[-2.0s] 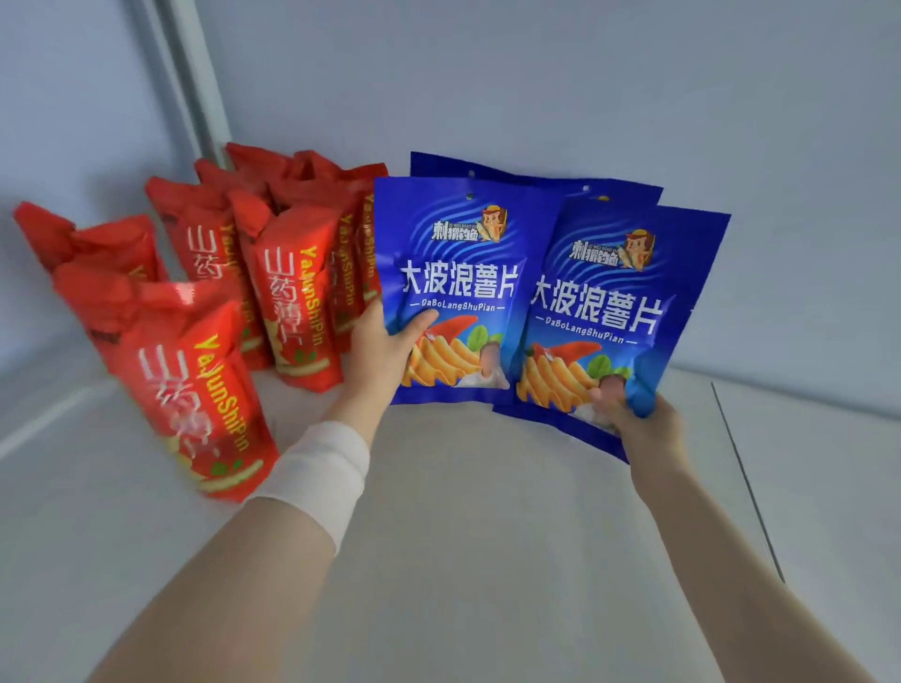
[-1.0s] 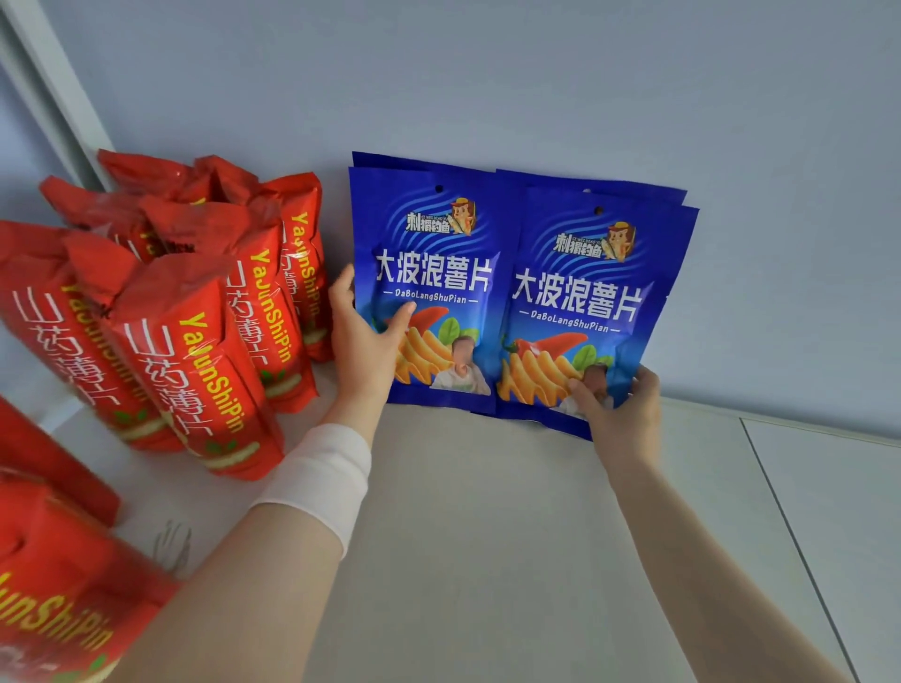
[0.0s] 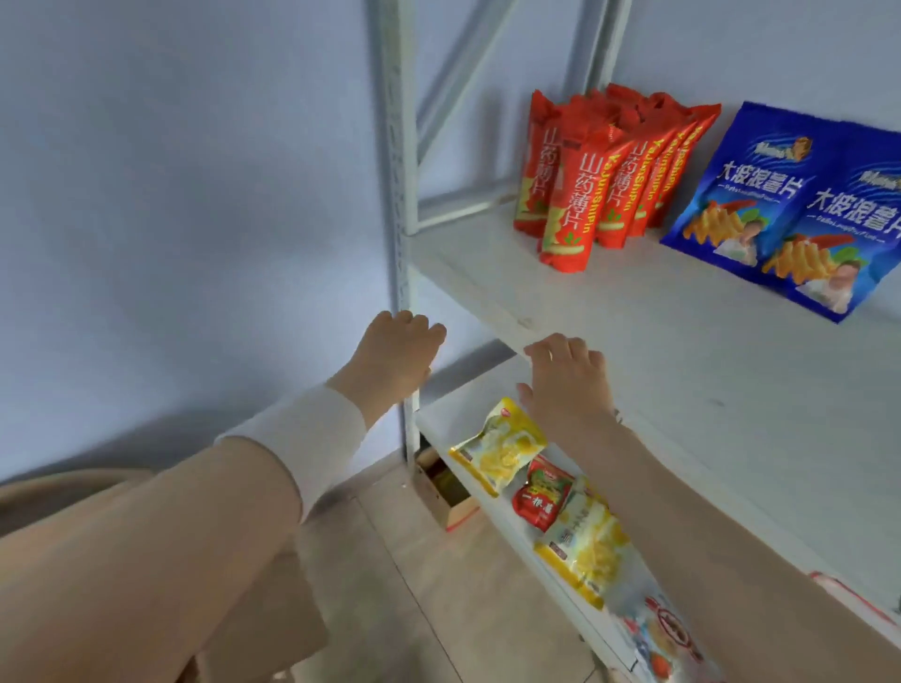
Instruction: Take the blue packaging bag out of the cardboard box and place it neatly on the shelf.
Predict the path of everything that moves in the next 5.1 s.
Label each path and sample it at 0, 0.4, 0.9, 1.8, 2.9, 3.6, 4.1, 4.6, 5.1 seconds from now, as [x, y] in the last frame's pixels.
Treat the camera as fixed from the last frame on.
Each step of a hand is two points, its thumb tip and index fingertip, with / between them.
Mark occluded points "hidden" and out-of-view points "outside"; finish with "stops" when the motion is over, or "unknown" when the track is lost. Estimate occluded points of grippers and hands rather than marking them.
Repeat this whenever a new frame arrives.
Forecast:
blue chip bag: hidden outside outside outside [182, 519] [724, 260] [719, 206] [726, 216] [737, 198]
blue chip bag: hidden [121, 663] [121, 663] [105, 667] [453, 546] [900, 318] [847, 248] [847, 247] [849, 240]
left hand: [422, 355]/[432, 332] [46, 582]/[54, 545] outside outside [159, 538]/[137, 528] [695, 265]/[690, 248] [707, 203]/[703, 193] [716, 207]/[696, 181] [720, 193]/[708, 173]
right hand: [519, 371]/[530, 340] [169, 556]/[173, 523] outside/[110, 654] outside [438, 650]/outside [882, 374]/[884, 390] [814, 281]/[817, 285] [818, 272]/[852, 275] [826, 264]/[855, 272]

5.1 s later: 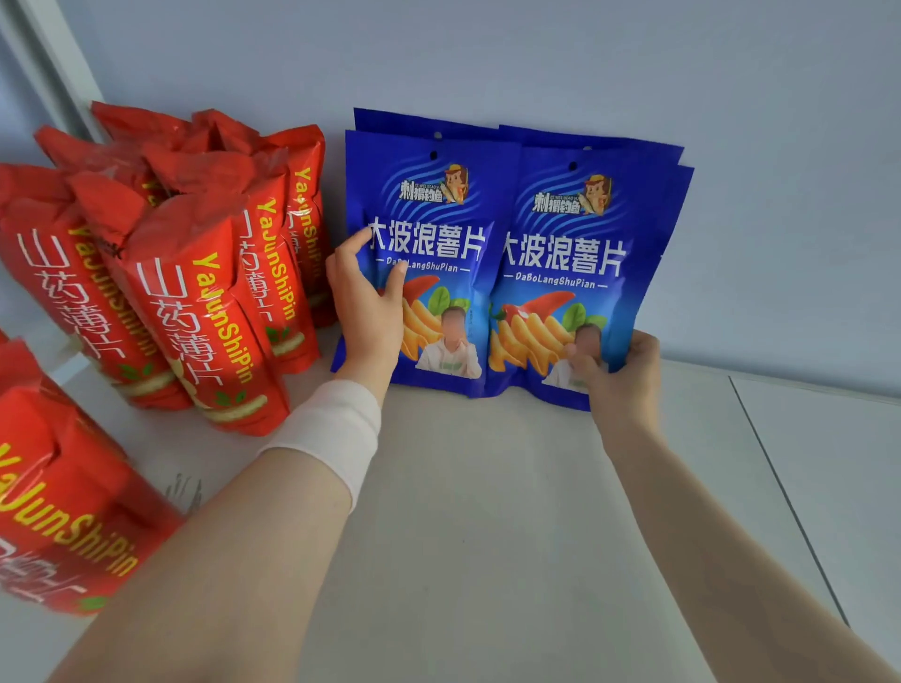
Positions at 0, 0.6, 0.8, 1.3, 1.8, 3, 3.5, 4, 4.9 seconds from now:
blue chip bag: [425, 260] [420, 296] [419, 216] stops
blue chip bag: [574, 277] [569, 287] [590, 200] stops
left hand: [398, 265]/[365, 234] [387, 277]/[355, 250] [401, 382]/[384, 342] unknown
right hand: [575, 336]/[607, 333] [589, 346]/[644, 328] [531, 470]/[551, 403] unknown

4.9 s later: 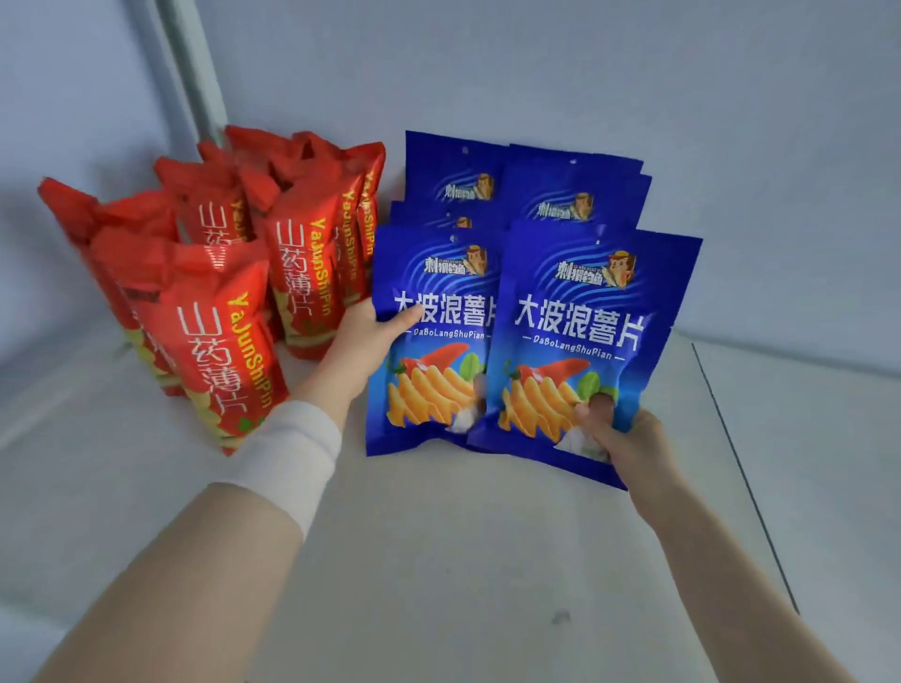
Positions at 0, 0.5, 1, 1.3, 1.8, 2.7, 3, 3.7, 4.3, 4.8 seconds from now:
blue chip bag: [439, 338] [444, 318] [441, 316] [451, 312] [444, 262] stops
blue chip bag: [580, 349] [552, 312] [555, 316] [554, 320] [561, 245] stops
left hand: [420, 309]/[416, 297] [430, 276]/[397, 258] [429, 278]/[385, 248] [452, 292]/[438, 240] outside unknown
right hand: [584, 396]/[582, 412] [559, 354]/[576, 352] [555, 365]/[608, 349] [558, 364]/[607, 334] outside/[385, 626] unknown

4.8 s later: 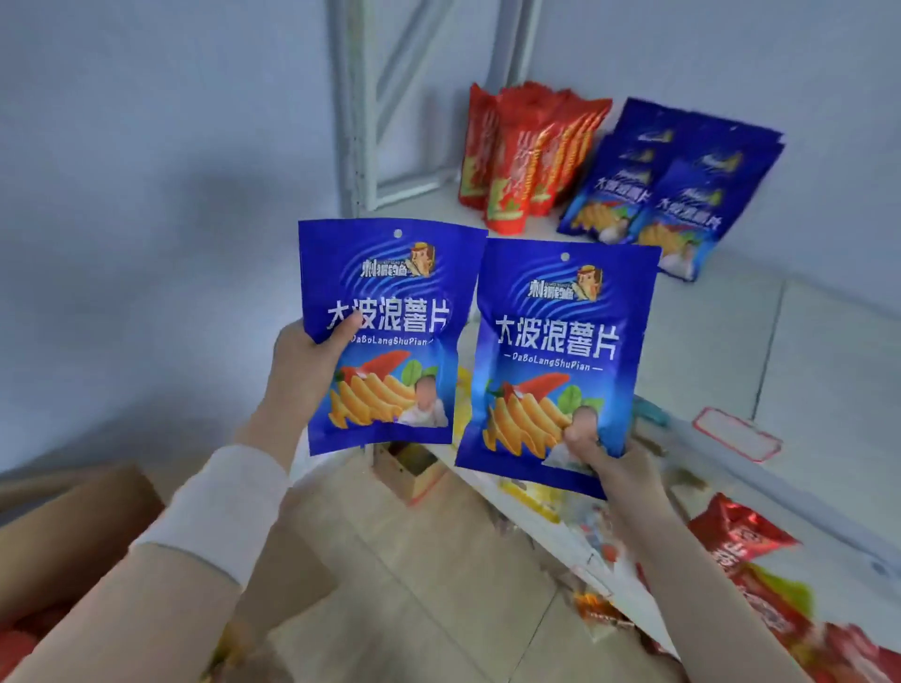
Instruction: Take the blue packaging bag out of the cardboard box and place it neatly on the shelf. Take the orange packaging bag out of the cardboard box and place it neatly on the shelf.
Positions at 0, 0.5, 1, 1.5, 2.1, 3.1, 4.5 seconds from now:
blue chip bag: [387, 334] [576, 234] [588, 230] [587, 242] [590, 218] stops
blue chip bag: [556, 362] [712, 267] [689, 228] [685, 240] [679, 232] stops
left hand: [356, 312]/[346, 314] [570, 202]/[558, 202] [588, 200]/[579, 202] [583, 211]/[568, 208] [558, 244]/[562, 227] outside outside
right hand: [563, 429]/[571, 450] [702, 310]/[704, 329] [675, 256]/[681, 264] [671, 261]/[707, 270] [617, 280]/[631, 254] outside outside

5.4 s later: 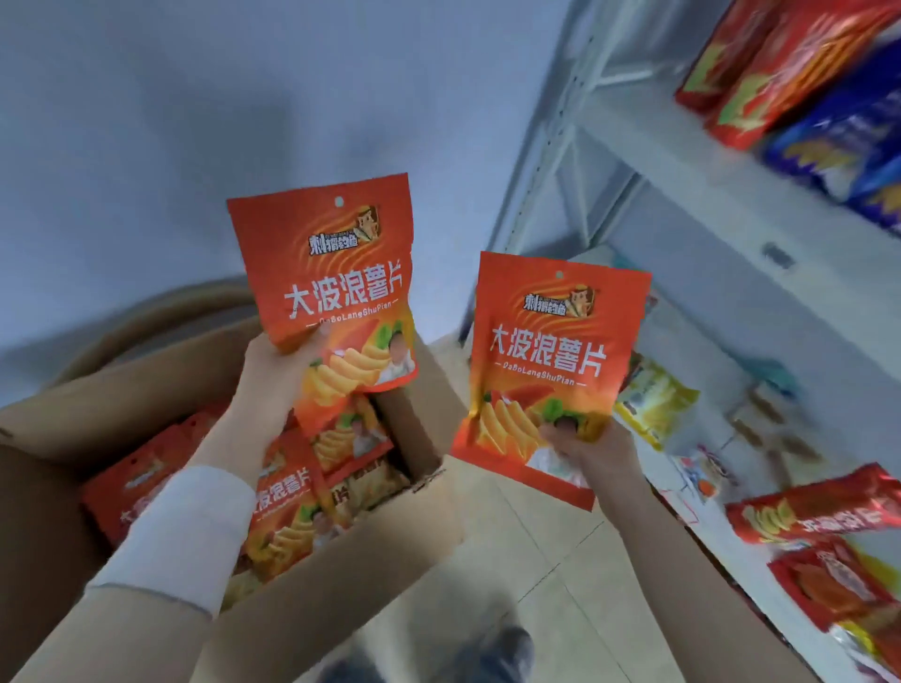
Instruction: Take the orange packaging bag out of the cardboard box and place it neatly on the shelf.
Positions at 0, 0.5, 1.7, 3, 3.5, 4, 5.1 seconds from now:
orange chip bag: [335, 299] outside outside outside outside stops
orange chip bag: [546, 373] outside outside outside outside stops
left hand: [333, 317]/[328, 310] outside outside outside outside [564, 337]/[557, 318] [176, 509]/[130, 543]
right hand: [532, 430]/[552, 423] outside outside outside outside [666, 366]/[662, 339] [301, 539]/[339, 502]

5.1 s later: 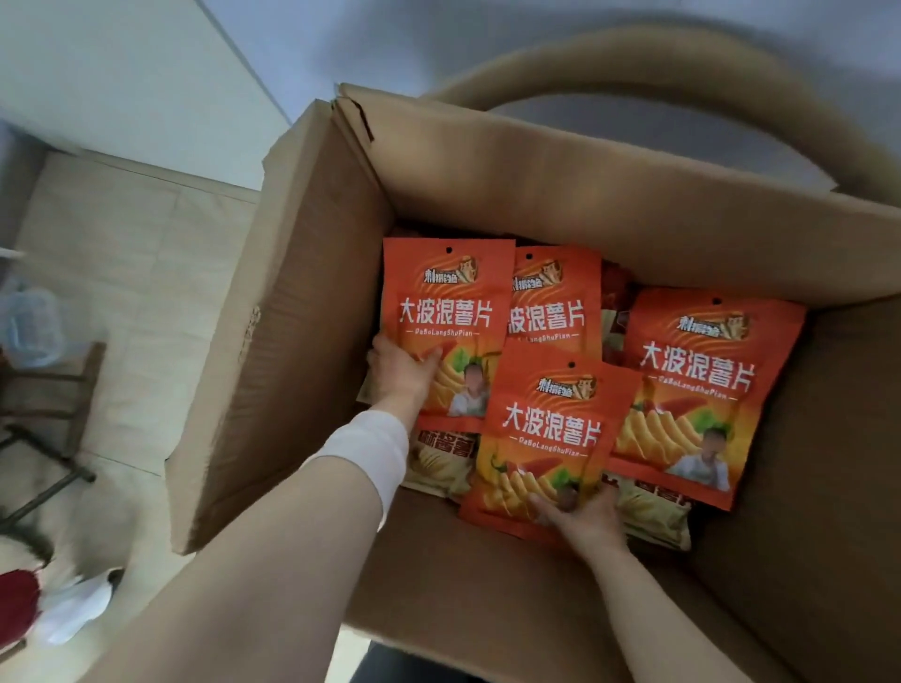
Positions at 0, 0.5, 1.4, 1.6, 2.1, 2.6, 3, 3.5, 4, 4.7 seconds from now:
left hand: [443, 347]/[387, 336] [436, 344]/[418, 324] unknown
right hand: [526, 496]/[584, 481] [545, 492]/[563, 479] unknown

